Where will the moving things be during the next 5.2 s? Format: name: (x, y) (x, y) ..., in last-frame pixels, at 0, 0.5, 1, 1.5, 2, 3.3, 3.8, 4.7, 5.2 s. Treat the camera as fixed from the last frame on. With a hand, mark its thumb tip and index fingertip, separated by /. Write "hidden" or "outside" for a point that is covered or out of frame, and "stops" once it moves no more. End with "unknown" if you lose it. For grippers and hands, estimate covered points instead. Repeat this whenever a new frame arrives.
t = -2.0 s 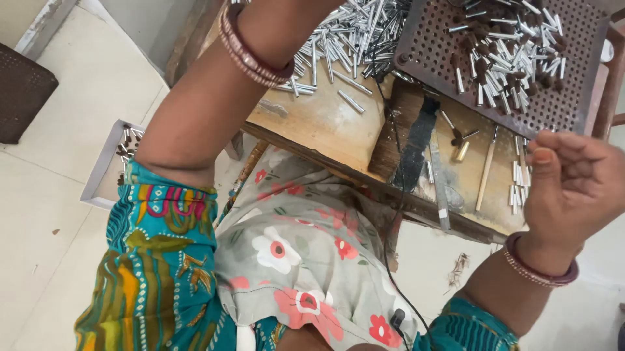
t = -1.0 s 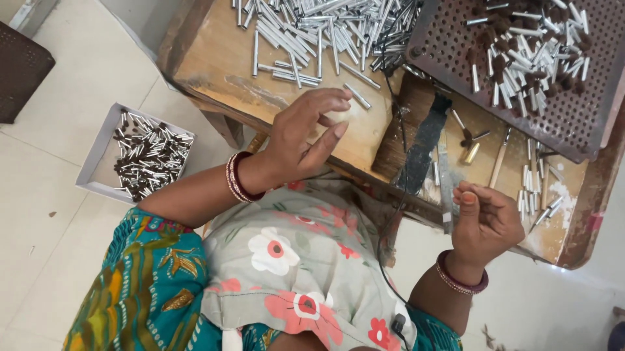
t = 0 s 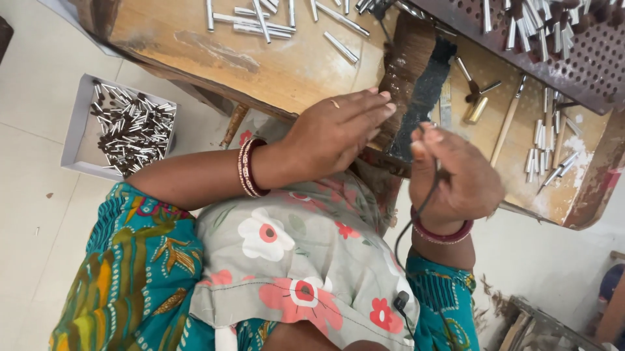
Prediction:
small brass cylinder mould: (478, 109) (478, 109) (478, 109) (478, 109) (478, 109) (469, 143) (464, 133) stops
thin black cable: (436, 171) (344, 141) (354, 138) stops
left hand: (365, 130)/(385, 107) (347, 128)/(355, 111) (388, 112)/(405, 73) (396, 111)/(413, 55) (387, 99)/(416, 54) (360, 71)/(355, 51) (373, 105)/(381, 80) (370, 128)/(365, 123) (403, 139)/(392, 135)
right hand: (417, 136)/(431, 133) (361, 156)/(357, 152) (381, 147)/(406, 124) (385, 144)/(402, 110) (481, 140)/(467, 93) (474, 145)/(489, 132) (424, 136)/(435, 138) (393, 122)/(401, 124) (406, 142)/(415, 143)

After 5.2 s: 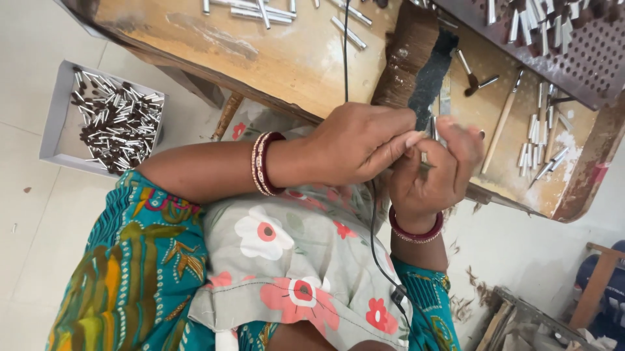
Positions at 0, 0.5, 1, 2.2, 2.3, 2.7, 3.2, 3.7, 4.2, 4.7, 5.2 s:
small brass cylinder mould: (479, 135) (479, 135) hidden (474, 139) (479, 147) (471, 140) (475, 144) (471, 139) (467, 141) (470, 136) (470, 136)
silver metal ferrule tube: (349, 33) (349, 33) (349, 33) (369, 27) (364, 34) (364, 39) (364, 46) (364, 63) (369, 71) (359, 57) (359, 57)
small tuft of brown bristles: (422, 156) (493, 155) (481, 151) (473, 136) (481, 146) (475, 136) (481, 142) (473, 139) (473, 141) (461, 147) (445, 155)
left hand: (413, 142)/(401, 137) (423, 122)/(416, 91) (472, 148)/(511, 111) (366, 44)/(354, 45) (361, 45)/(350, 52) (361, 52)/(353, 44) (363, 55)/(357, 45) (358, 65)/(349, 57) (379, 80)/(369, 69) (461, 149)/(454, 144) (443, 152)/(433, 149)
right hand: (413, 144)/(421, 144) (506, 164)/(497, 160) (486, 145)/(482, 146) (448, 137)/(467, 138) (449, 135)/(468, 138) (450, 137)/(467, 134) (452, 131)/(468, 140) (445, 135)/(467, 142) (479, 135)/(481, 141) (486, 167)/(477, 160) (438, 162)/(444, 149)

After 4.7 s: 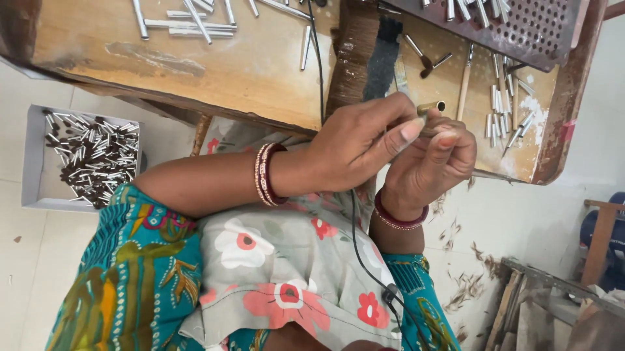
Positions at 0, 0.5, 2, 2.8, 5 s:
small tuft of brown bristles: (423, 126) (404, 136) (443, 131) (457, 152) (474, 150)
left hand: (413, 128)/(408, 124) (398, 134)/(390, 132) unknown
right hand: (447, 142)/(439, 136) (399, 144)/(406, 130) (451, 141)/(451, 135) (470, 163)/(465, 152) (487, 164)/(485, 154)

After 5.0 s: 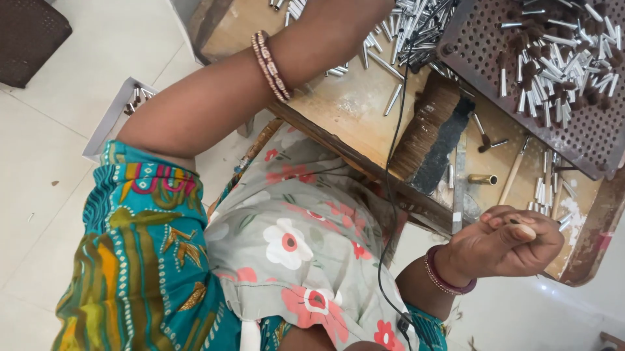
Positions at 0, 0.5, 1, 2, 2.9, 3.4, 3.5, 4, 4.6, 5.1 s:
silver metal ferrule tube: hidden hidden hidden (446, 190) (440, 189) (439, 198) (437, 195) (414, 106) (414, 109) (422, 126)
wooden stick with metal tip: (513, 174) (513, 174) (513, 174) (513, 174) (513, 174) (513, 174) (513, 174) (506, 161) (436, 188) (435, 176)
small tuft of brown bristles: (514, 221) (511, 218) (501, 213) (451, 194) (443, 193) hidden hidden hidden hidden (417, 114)
right hand: (526, 235)/(521, 228) (523, 233)/(518, 225) (514, 222)/(511, 216) (460, 202)/(458, 194) (442, 207)/(462, 194) (437, 229)/(469, 193) (434, 206)/(448, 192) (506, 173)/(513, 178) (439, 195)/(447, 195) (436, 188)/(443, 185)

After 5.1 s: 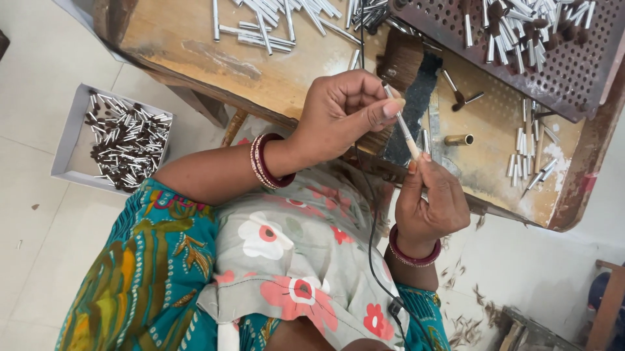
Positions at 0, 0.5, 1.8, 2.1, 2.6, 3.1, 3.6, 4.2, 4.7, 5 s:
silver metal ferrule tube: (392, 97) (410, 135) (424, 168) (464, 191) (440, 209) (447, 173) (536, 51) hidden hidden hidden
wooden stick with metal tip: (413, 148) (510, 145) stops
steel ruler: (435, 138) (435, 138) (435, 138) (435, 138) (447, 142) (444, 123) stops
small tuft of brown bristles: (385, 84) (409, 127) (431, 156) (467, 178) (461, 171) (455, 163) hidden hidden hidden hidden
left hand: (390, 106)/(387, 109) (407, 144)/(413, 137) (419, 176)/(418, 169) (409, 187)/(404, 172) (425, 189)/(423, 180) (442, 179)/(437, 177) (385, 69)/(387, 44) (354, 131)/(389, 97) (376, 138)/(390, 112) (395, 131)/(422, 74)
right hand: (417, 160)/(424, 156) (452, 161)/(466, 147) (408, 191)/(423, 179) (461, 201)/(467, 197) (444, 216)/(446, 211) (419, 178)/(434, 189) (528, 38)/(533, 38) (419, 143)/(428, 138) (406, 143)/(418, 142) (406, 135)/(420, 136)

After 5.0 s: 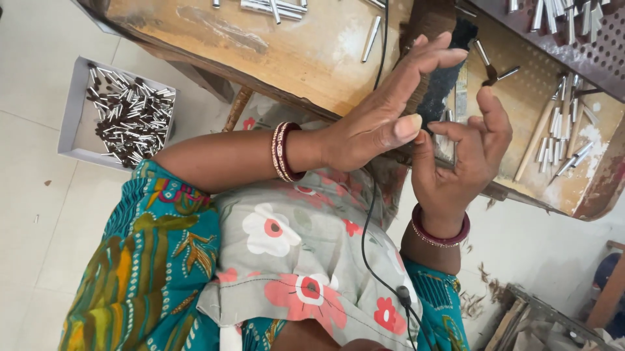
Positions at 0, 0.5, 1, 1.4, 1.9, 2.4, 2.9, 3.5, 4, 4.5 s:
small tuft of brown bristles: hidden hidden (399, 104) (432, 120) (441, 146) (485, 143) (521, 141) (493, 128) (497, 114) (496, 120)
left hand: (407, 128)/(441, 57) (381, 101)/(395, 63) (388, 113)/(385, 102) (416, 114)/(406, 103) (436, 151)/(432, 139) (455, 165)/(447, 156) (482, 108)/(495, 52) (485, 123)/(524, 90) (474, 91)/(539, 19) (370, 48)/(350, 50)
right hand: (418, 127)/(434, 127) (402, 111)/(404, 109) (404, 104)/(410, 101) (442, 125)/(452, 118) (445, 153)/(454, 141) (449, 172)/(464, 147) (541, 145)/(529, 149) (499, 121)/(500, 126) (481, 134)/(542, 107) (478, 116)/(493, 121)

